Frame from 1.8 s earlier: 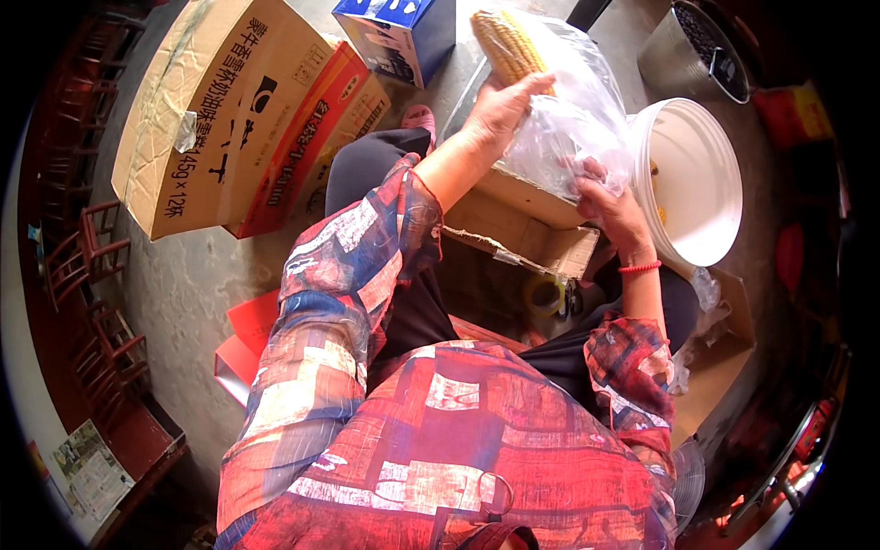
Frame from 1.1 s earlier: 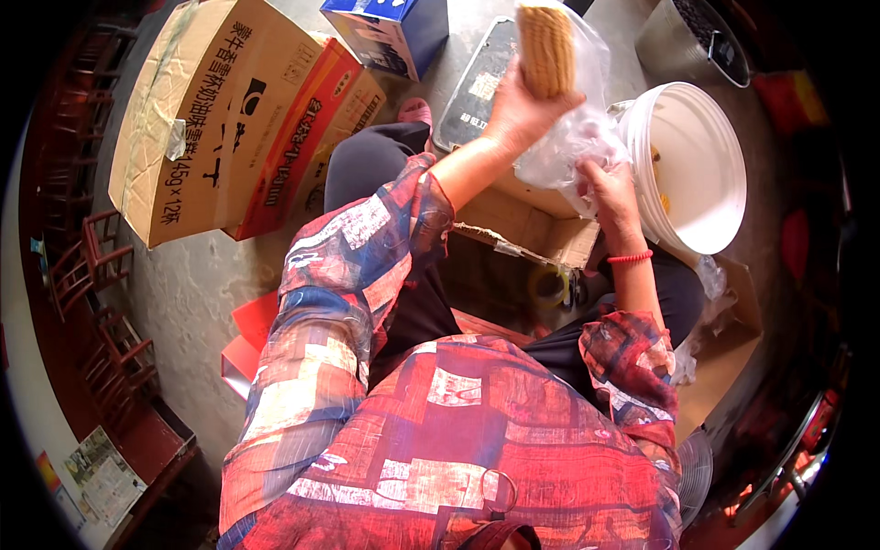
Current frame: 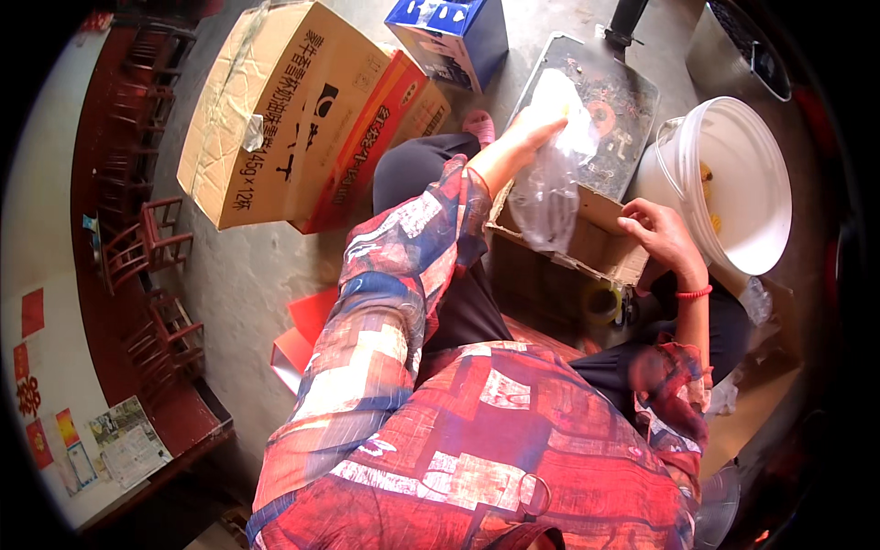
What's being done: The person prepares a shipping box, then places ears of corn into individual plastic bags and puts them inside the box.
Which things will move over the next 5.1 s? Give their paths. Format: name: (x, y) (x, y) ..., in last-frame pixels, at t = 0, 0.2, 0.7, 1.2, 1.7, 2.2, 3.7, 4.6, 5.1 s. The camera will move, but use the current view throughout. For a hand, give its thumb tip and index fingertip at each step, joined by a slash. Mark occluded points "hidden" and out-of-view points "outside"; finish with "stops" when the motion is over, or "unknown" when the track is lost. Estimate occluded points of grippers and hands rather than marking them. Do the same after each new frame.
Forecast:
ear of corn in clear plastic bag: (554, 131) (549, 139) (547, 113) (561, 89) (564, 102) (570, 107) (561, 104) (567, 102) (569, 100)
left hand: (569, 115)/(566, 115) (561, 126)/(551, 130) (562, 117)/(538, 100) (559, 106)/(555, 75) (563, 121)/(558, 79) (550, 123)/(551, 120) (537, 144)/(540, 88) (566, 120)/(555, 75) (567, 117)/(552, 73)
right hand: (622, 224)/(628, 220) (628, 238)/(631, 224) (624, 253)/(629, 239) (626, 259)/(633, 253) (624, 258)/(631, 250) (623, 249)/(630, 241) (613, 258)/(615, 256) (614, 259)/(618, 257) (620, 258)/(622, 259)

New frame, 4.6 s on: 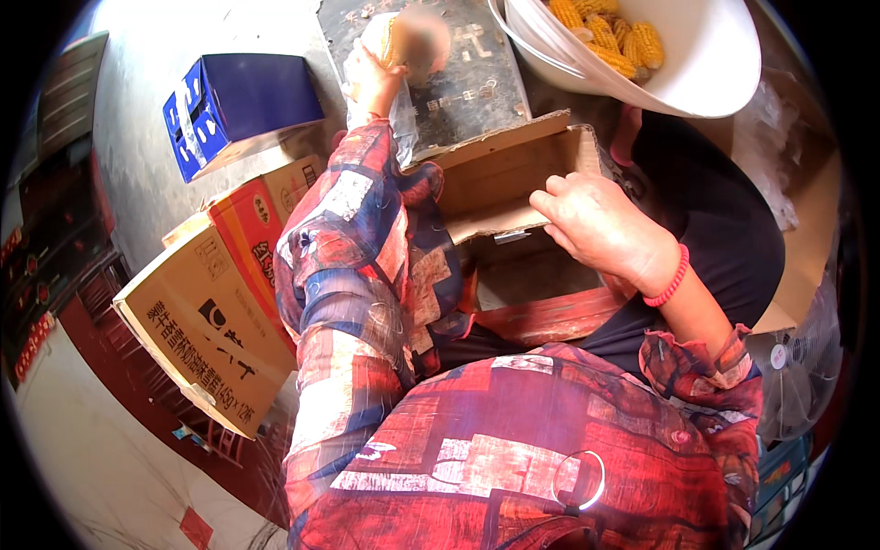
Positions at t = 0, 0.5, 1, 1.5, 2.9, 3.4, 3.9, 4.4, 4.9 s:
ear of corn in clear plastic bag: (389, 52) (391, 46) (383, 48) (461, 100) (475, 190) (461, 197) stops
left hand: (408, 66)/(355, 39) (408, 59)/(352, 38) (397, 43)/(378, 44) (482, 142)/(457, 91) (462, 200)/(452, 199) (476, 200)/(467, 195) (469, 195)/(466, 177) (415, 159)/(415, 138) (423, 155)/(422, 135)
right hand: (554, 218)/(556, 212) (560, 213)/(563, 210) (563, 205)/(563, 197) (559, 194)/(557, 178) (552, 211)/(548, 193) (539, 206)/(538, 199) (584, 174)/(578, 155) (769, 188)/(767, 179) (764, 198)/(768, 190)

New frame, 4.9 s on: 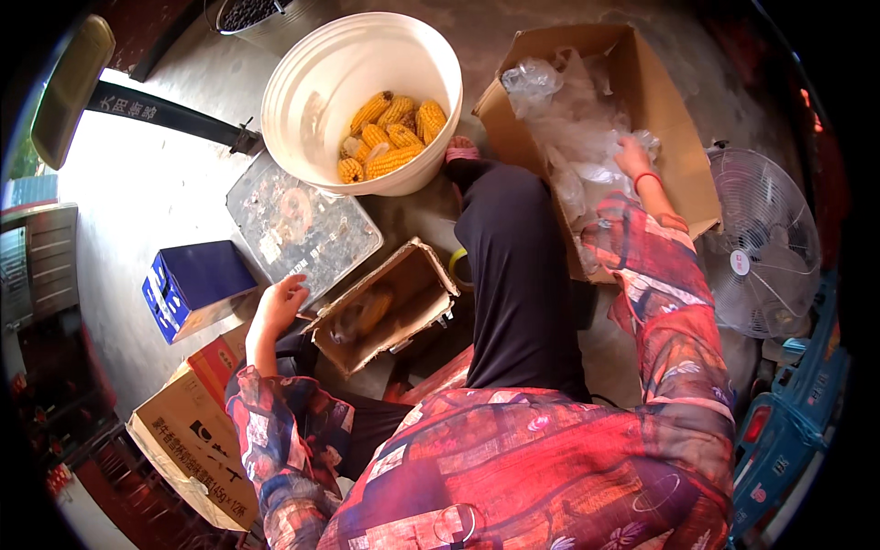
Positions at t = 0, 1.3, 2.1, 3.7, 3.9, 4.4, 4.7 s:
clear plastic bag: (626, 148) (488, 73) (312, 189) (285, 189) (294, 186) (280, 211) (295, 182)
left hand: (305, 293)/(304, 279) (335, 269)/(302, 214) (265, 245)/(273, 231) (266, 248)/(284, 237) (256, 247)/(273, 233) (274, 247)/(287, 236) (271, 250)/(278, 229)
right hand: (619, 152)/(620, 141) outside/(517, 1) (359, 64)/(356, 54) (268, 251)/(256, 231) (281, 252)/(280, 235) (266, 218)/(253, 212) (284, 250)/(271, 251)

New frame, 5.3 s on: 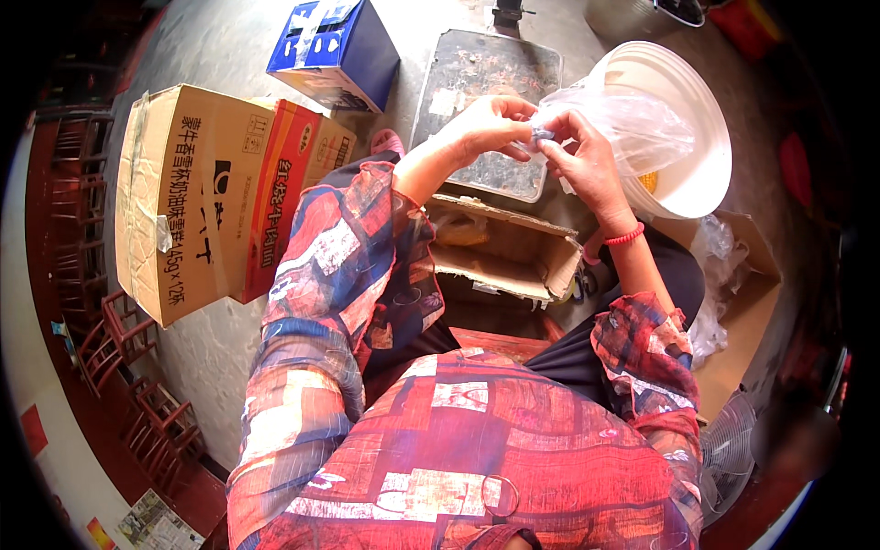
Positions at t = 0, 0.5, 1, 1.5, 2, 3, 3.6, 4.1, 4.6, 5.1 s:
clear plastic bag: (619, 126) (617, 123) (616, 123) (581, 113) (562, 115) (521, 124) (533, 110) (521, 134) (504, 138) (479, 110)
left hand: (536, 133)/(538, 119) (535, 123)/(537, 120) (543, 127)/(540, 125) (517, 104)/(513, 108) (495, 114)/(489, 110) (476, 65)/(474, 49) (497, 74)/(509, 74) (518, 94)/(518, 89) (505, 107)/(497, 99) (539, 129)/(539, 118)
right hand: (543, 146)/(548, 132) (545, 144)/(547, 125) (553, 130)/(552, 120) (581, 122)/(569, 118) (625, 106)/(611, 91) (559, 122)/(565, 129) (593, 106)/(583, 100) (542, 139)/(543, 124) (603, 117)/(602, 113) (521, 138)/(512, 129)

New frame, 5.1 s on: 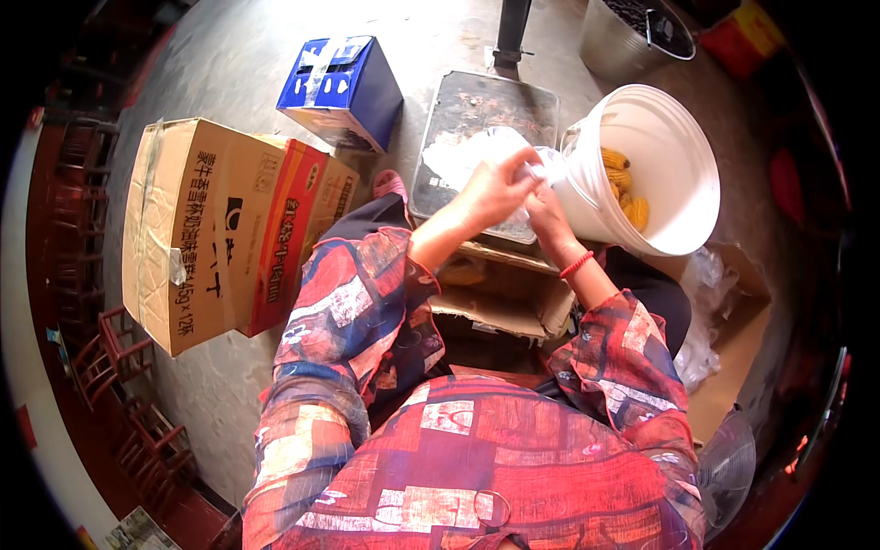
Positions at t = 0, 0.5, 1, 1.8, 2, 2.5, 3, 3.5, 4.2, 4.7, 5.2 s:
clear plastic bag: (481, 158) (517, 167) (532, 167) (525, 173) (511, 175) (496, 185) (521, 185) (529, 191) (509, 186) (503, 209) (504, 205)
left hand: (538, 179)/(538, 168) (562, 244)/(568, 220) (535, 215)/(534, 197) (494, 141)/(497, 145) (475, 127)/(478, 131) (491, 143)/(481, 138) (509, 149)/(508, 150) (472, 157)/(476, 137) (471, 137)/(474, 131) (480, 160)/(463, 157) (475, 158)/(461, 156)
right hand: (520, 185)/(511, 175) (540, 168)/(522, 158) (565, 160)/(546, 154) (539, 178)/(530, 185) (527, 235)/(513, 229) (617, 135)/(612, 143) (553, 163)/(546, 133) (595, 178)/(588, 162) (556, 195)/(550, 181) (620, 174)/(619, 172) (598, 218)/(597, 191)

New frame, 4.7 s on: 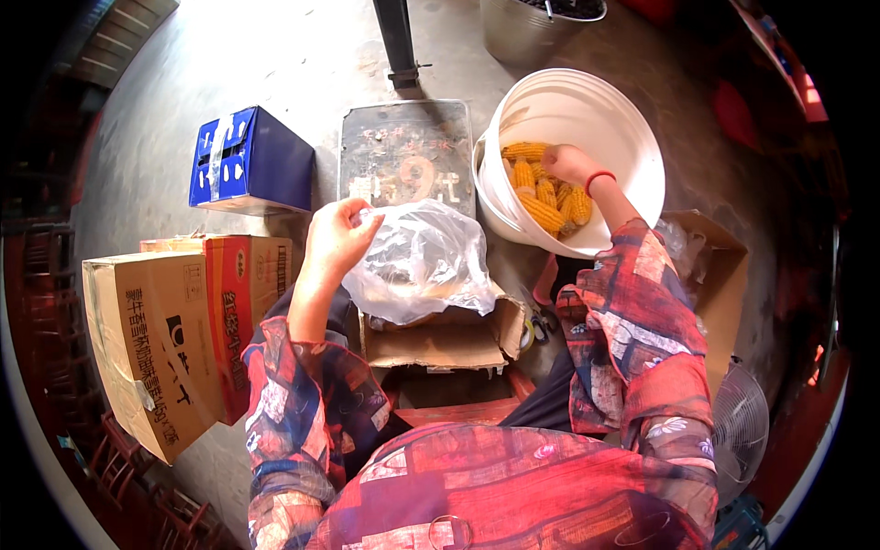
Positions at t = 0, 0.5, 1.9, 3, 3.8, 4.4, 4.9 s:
clear plastic bag: (419, 258) (418, 255) (472, 237) (472, 265) (431, 214) (416, 200) (400, 181)
yellow ear of corn: hidden (547, 205) (453, 189) (404, 216) (346, 215) (357, 209) (368, 210)
left hand: (382, 216)/(366, 215) (376, 215)/(364, 214) (499, 346)/(506, 333) (420, 219)/(423, 201) (326, 184)/(358, 180) (336, 179)/(361, 177) (357, 180)/(377, 168)
right hand: (549, 170)/(549, 168) (538, 221)/(532, 191) (453, 205)/(454, 176) (432, 234)/(433, 196) (518, 196)/(521, 150) (521, 196)/(510, 181) (402, 278)/(406, 232)

